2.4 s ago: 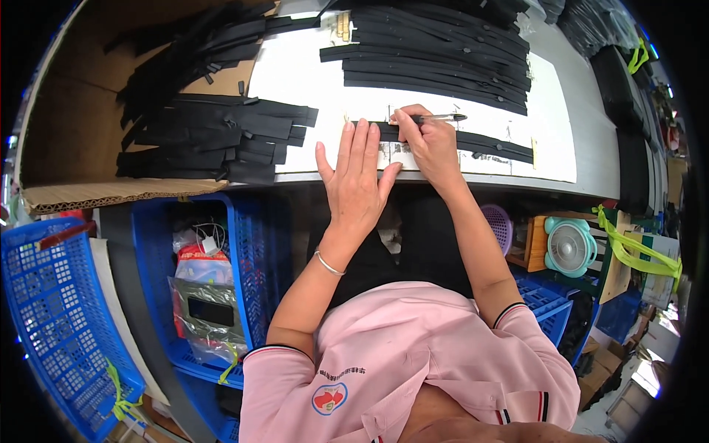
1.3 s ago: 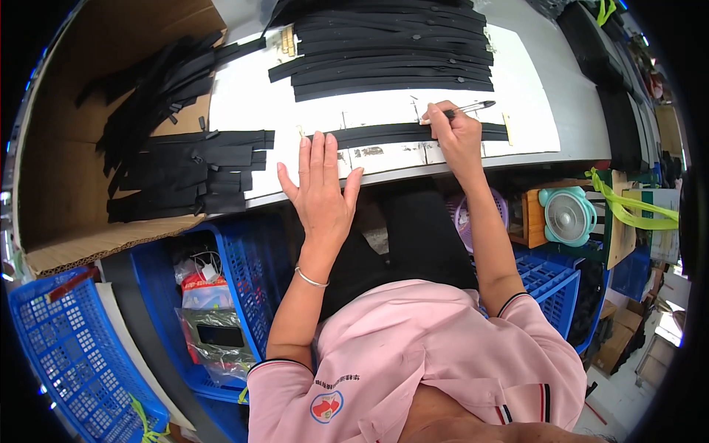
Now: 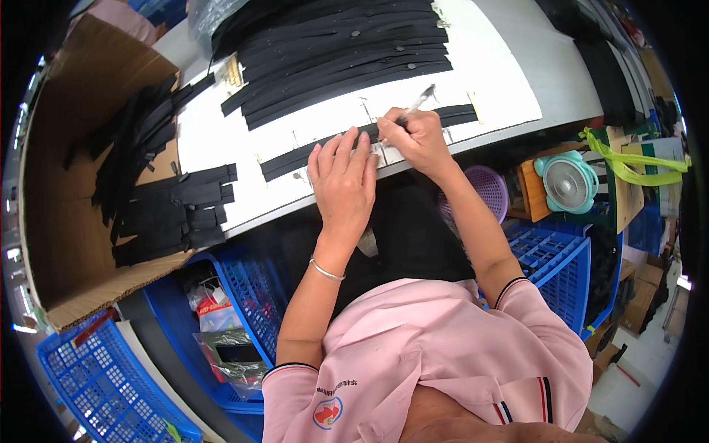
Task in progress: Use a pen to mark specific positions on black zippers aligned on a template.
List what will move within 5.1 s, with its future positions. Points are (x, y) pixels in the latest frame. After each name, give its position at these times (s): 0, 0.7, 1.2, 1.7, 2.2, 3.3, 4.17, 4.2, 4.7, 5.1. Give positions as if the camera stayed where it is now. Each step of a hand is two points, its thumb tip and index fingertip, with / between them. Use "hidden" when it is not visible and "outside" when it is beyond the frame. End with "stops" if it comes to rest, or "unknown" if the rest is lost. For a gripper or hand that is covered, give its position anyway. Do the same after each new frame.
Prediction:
pen: (412, 107) (472, 95) (468, 101) (488, 104) (442, 116) (444, 113) (429, 168) (430, 168) (421, 173) (393, 177)
black zipper: (371, 134) (367, 137) (368, 138) (356, 142) (348, 130) (341, 103) (376, 94) (376, 94) (369, 67) (343, 42)
black zipper: hidden hidden hidden hidden hidden (188, 188) (347, 171) (364, 160) (367, 161) (367, 174)
large pile of black zippers: (338, 55) (338, 55) (338, 55) (338, 55) (338, 55) (338, 55) (338, 55) (338, 55) (330, 34) (315, 22)
small pile of black zippers: (175, 213) (175, 213) (175, 213) (175, 213) (172, 211) (164, 193) (170, 185) stops
left hand: (371, 158)/(366, 137) (430, 129)/(428, 117) (431, 128)/(430, 119) (395, 141)/(384, 119) (207, 181)/(176, 187) (237, 167)/(231, 164) (358, 158)/(354, 133) (365, 150)/(360, 123) (364, 56)/(360, 25) (334, 28)/(333, 5)
right hand: (381, 122)/(387, 132) (444, 92)/(440, 104) (443, 101)/(442, 113) (461, 98)/(451, 106) (413, 109)/(413, 78) (423, 87)/(430, 69) (414, 146)/(415, 125) (413, 146)/(414, 125) (404, 150)/(401, 132) (387, 158)/(375, 148)

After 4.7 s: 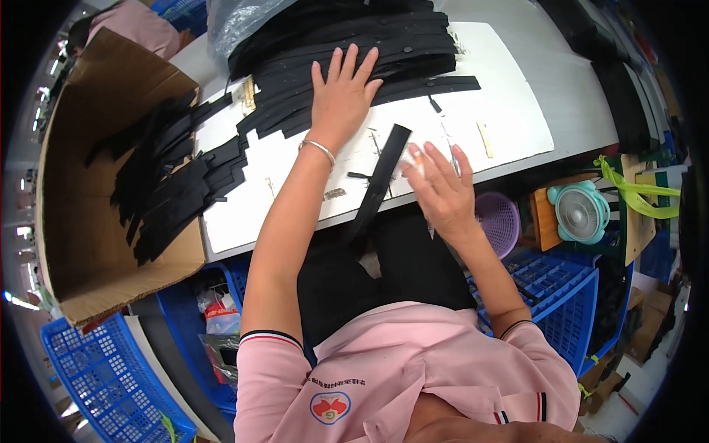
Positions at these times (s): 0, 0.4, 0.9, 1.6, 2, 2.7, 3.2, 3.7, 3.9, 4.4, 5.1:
pen: (427, 205) (399, 207) (422, 192) (441, 178) (460, 177) (488, 176) (357, 150) (351, 156) (353, 156) (353, 155) (422, 133)
black zipper: (382, 94) (358, 66) (352, 91) (350, 102) stops
black zipper: (374, 190) (374, 203) (379, 190) (385, 169) (375, 158) (376, 161) (391, 160) (387, 161) (389, 161) (390, 160) (375, 164)
large pile of black zippers: (346, 58) (332, 44) (345, 41) (334, 54) stops
left hand: (378, 83)/(374, 51) (349, 52)/(349, 28) (341, 87)/(325, 40) (376, 200)/(372, 171) (381, 201)/(362, 166) (339, 210)/(309, 180) (344, 210)/(312, 181) (345, 211)/(312, 182) (345, 211)/(311, 182) (343, 212)/(311, 183) (392, 214)/(363, 171)
right hand: (412, 180)/(409, 164) (394, 189)/(383, 179) (419, 173)/(424, 155) (442, 160)/(459, 141) (454, 159)/(469, 139) (468, 152)/(475, 131) (323, 160)/(323, 162) (321, 166)/(322, 163) (319, 167)/(323, 168) (327, 172)/(331, 182) (390, 138)/(391, 148)

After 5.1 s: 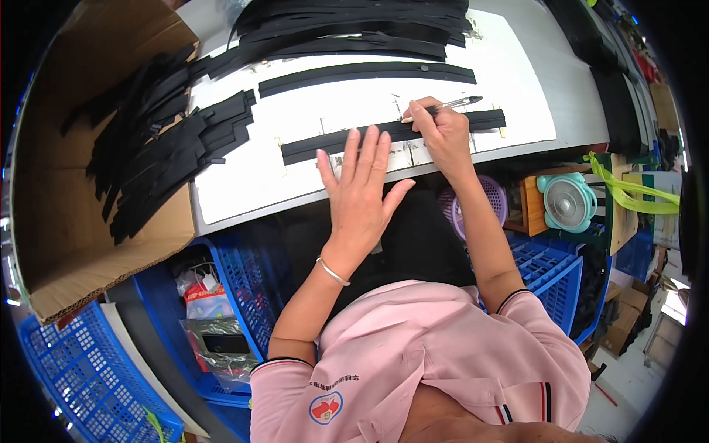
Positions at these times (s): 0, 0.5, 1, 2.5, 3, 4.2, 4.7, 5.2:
pen: (443, 106) (437, 110) (499, 107) (483, 105) (513, 115) (462, 164) (501, 166) (503, 158)
black zipper: (393, 132) (394, 132) (392, 133) (377, 132) (378, 68) (381, 80) stops
black zipper: hidden hidden hidden hidden hidden (326, 150) (391, 129) (390, 130)
left hand: (407, 184)/(383, 137) (403, 178)/(388, 141) (396, 177)/(384, 140) (446, 135)/(450, 118) (428, 99)/(419, 69) (415, 124)/(419, 100) (366, 152)/(365, 127) (341, 173)/(313, 145)
right hand: (411, 107)/(409, 118) (409, 115)/(407, 129) (467, 104)/(457, 117) (465, 109)/(461, 119) (488, 106)/(477, 116) (442, 139)/(442, 118) (486, 144)/(491, 124) (483, 131)/(480, 116)

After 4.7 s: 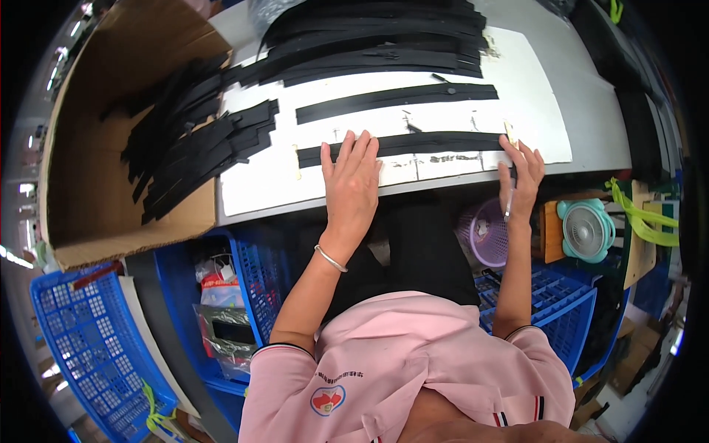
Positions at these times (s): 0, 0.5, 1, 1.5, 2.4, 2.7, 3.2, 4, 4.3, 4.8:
pen: (511, 186) (510, 178) (381, 132) (382, 130) (457, 124) (446, 125) (441, 128) (466, 130) (513, 128) (498, 125)
left hand: (376, 164)/(377, 141) (352, 183)/(328, 154) (355, 181)/(331, 154) unknown
right hand: (498, 163)/(503, 142) (491, 149)/(489, 135) (350, 135)/(352, 137) (348, 138)/(351, 145) (426, 120)/(425, 130) (417, 122)/(420, 130) (415, 123)/(418, 128) (435, 131)/(434, 143) (489, 118)/(481, 130) (477, 118)/(471, 126)

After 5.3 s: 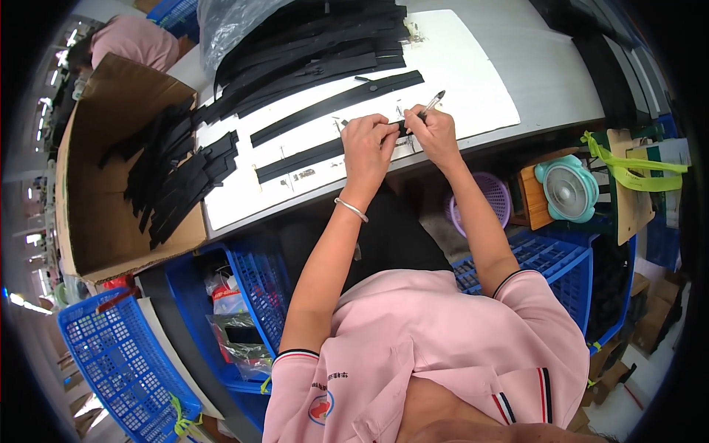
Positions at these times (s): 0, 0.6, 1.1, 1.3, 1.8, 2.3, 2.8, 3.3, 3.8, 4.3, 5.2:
pen: (427, 110) (461, 113) (467, 114) (460, 112) (453, 113) (410, 174) (448, 158) (414, 158) (324, 139) (324, 143) (379, 121)
black zipper: (338, 147) (344, 137) (332, 106) stops
black zipper: hidden hidden hidden (195, 200) (214, 186) (310, 166) (346, 144) (343, 149) (346, 147) (350, 146) (344, 150)
left hand: (396, 135)/(394, 130) (383, 148)/(374, 123) (256, 163)/(237, 134) (222, 189)/(209, 172) (269, 154)/(272, 139) (385, 142)/(382, 112) (321, 186)/(298, 161) (317, 193)/(292, 168) unknown
right hand: (406, 113)/(408, 123) (431, 107)/(426, 115) (438, 100)/(430, 103) (432, 99)/(425, 102) (427, 102)/(421, 101) (399, 150)/(398, 136) (436, 145)/(440, 126) (393, 136)/(387, 121) (300, 150)/(304, 149) (301, 153)/(305, 155) (355, 125)/(358, 132)

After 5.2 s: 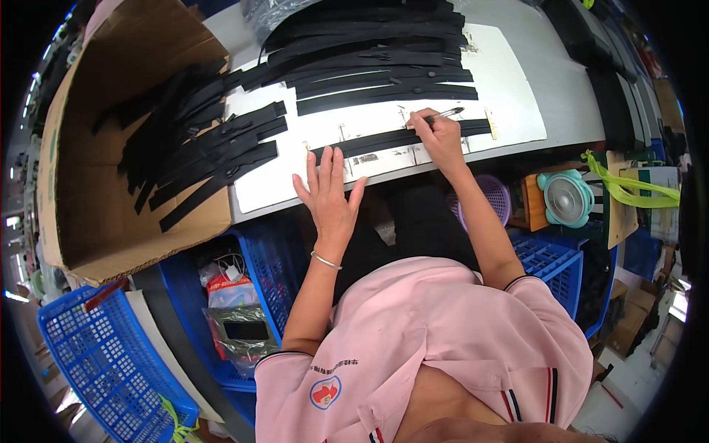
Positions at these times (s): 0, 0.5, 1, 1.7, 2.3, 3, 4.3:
pen: (436, 116) (432, 120) (422, 124) (483, 112) (481, 115) (502, 119) (457, 164)
black zipper: (399, 138) (403, 137) (400, 137) (398, 139) (394, 138) (396, 121) (395, 97)
left hand: (365, 181)/(339, 152) (410, 173)/(398, 142) (407, 171)/(396, 142) (436, 151)/(432, 131) (451, 135)/(451, 127) (438, 133)/(430, 109) (431, 136)/(432, 116)
right hand: (414, 116)/(412, 124) (409, 120)/(411, 126) (407, 129)/(410, 135) (464, 108)/(458, 115) (461, 113)/(458, 120) (476, 113)/(470, 122) (445, 140)/(446, 127)

